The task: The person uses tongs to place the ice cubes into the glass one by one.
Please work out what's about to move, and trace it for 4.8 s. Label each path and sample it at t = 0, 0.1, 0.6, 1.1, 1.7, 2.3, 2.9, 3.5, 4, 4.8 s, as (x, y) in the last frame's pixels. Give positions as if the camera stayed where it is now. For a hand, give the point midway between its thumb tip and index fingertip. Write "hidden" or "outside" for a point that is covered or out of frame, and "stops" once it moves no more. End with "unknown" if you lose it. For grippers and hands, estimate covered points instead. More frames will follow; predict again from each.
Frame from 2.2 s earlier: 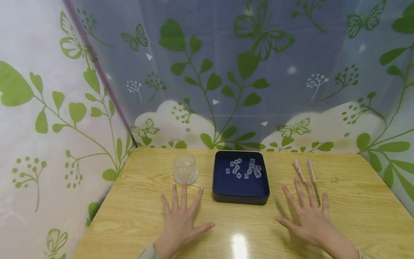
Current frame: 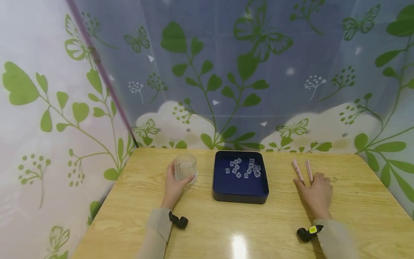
ribbed clear glass: (186, 168) (185, 170) (186, 173) (189, 180) (192, 196) (204, 218) (230, 230) (247, 232) stops
pink-tipped tongs: (306, 177) (306, 177) (306, 176) (305, 176) (296, 181) (295, 181) (295, 173) (273, 167) (256, 169) (251, 176)
left hand: (186, 165) (187, 167) (189, 170) (192, 176) (194, 191) (208, 213) (232, 224) (246, 227) stops
right hand: (299, 178) (300, 177) (300, 178) (301, 178) (292, 182) (291, 182) (290, 176) (273, 170) (260, 171) (254, 177)

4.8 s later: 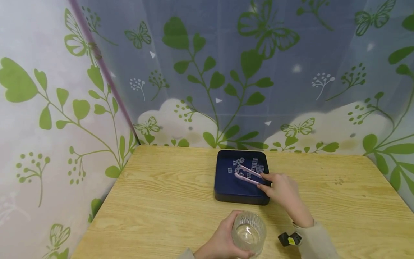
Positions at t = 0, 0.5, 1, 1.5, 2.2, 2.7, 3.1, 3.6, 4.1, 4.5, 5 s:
pink-tipped tongs: (254, 177) (253, 180) (254, 180) (258, 179) (271, 192) (273, 204) (273, 216) (273, 221) (272, 218) (272, 207) (266, 185)
clear ice cube: (241, 174) (240, 175) (240, 175) (242, 174) (251, 187) (249, 199) (247, 213) (246, 220) (245, 232) stops
right hand: (257, 177) (255, 179) (257, 179) (261, 178) (275, 190) (279, 201) (277, 211) (278, 216) (277, 213) (277, 204) (271, 185)

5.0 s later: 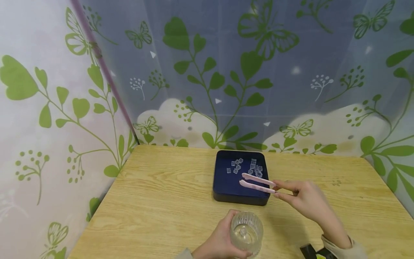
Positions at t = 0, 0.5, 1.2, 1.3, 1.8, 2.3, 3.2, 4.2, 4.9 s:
pink-tipped tongs: (264, 186) (259, 171) (260, 175) (260, 177) (260, 179) (259, 180) (260, 179) (265, 185) (273, 204)
clear ice cube: (247, 176) (247, 176) (247, 176) (247, 176) (247, 176) (246, 177) (245, 174) (244, 177) (245, 195)
right hand: (269, 185) (264, 172) (265, 175) (265, 176) (263, 179) (262, 180) (263, 179) (270, 185) (279, 203)

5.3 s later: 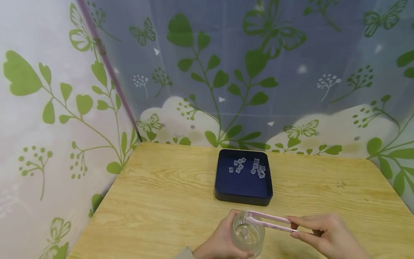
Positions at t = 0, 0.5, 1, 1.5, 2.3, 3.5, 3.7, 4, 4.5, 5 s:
pink-tipped tongs: (279, 224) (275, 234) (275, 235) (273, 221) (261, 177) (250, 175) (250, 175) (250, 176) (251, 176) (257, 178)
clear ice cube: (249, 216) (246, 228) (246, 230) (247, 232) (247, 232) hidden hidden hidden hidden hidden
right hand: (285, 221) (282, 230) (281, 230) (278, 217) (266, 178) (254, 174) (254, 174) (254, 175) (256, 175) (261, 178)

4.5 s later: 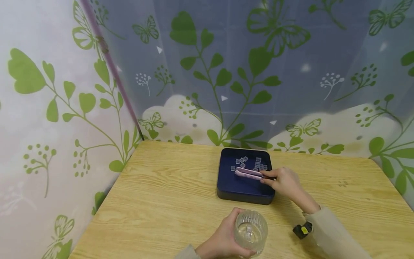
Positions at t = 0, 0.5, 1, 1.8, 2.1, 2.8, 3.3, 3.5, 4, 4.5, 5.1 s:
pink-tipped tongs: (253, 175) (259, 177) (267, 188) (275, 224) (276, 227) (275, 207) (276, 175) (276, 167) (267, 170) (266, 174) (264, 177)
clear ice cube: (238, 170) (241, 171) (245, 182) (248, 217) (248, 222) (249, 230) hidden hidden hidden hidden hidden
right hand: (258, 174) (263, 177) (273, 188) (282, 220) (282, 224) (282, 206) (280, 177) (279, 170) (271, 172) (269, 176) (267, 180)

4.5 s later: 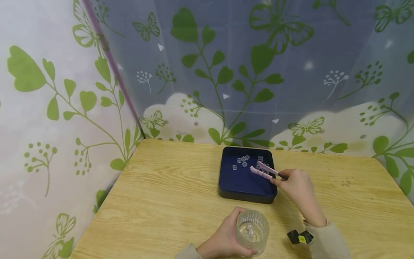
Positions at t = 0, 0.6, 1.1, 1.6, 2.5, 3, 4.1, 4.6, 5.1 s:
pink-tipped tongs: (268, 173) (266, 176) (266, 177) (266, 176) (278, 184) (282, 204) (278, 216) (273, 199) (274, 180)
clear ice cube: (255, 170) (254, 170) (253, 171) (252, 169) (253, 175) (251, 199) (249, 216) (252, 229) hidden
right hand: (271, 175) (268, 179) (269, 178) (270, 177) (283, 186) (289, 203) (282, 214) (280, 199) (280, 184)

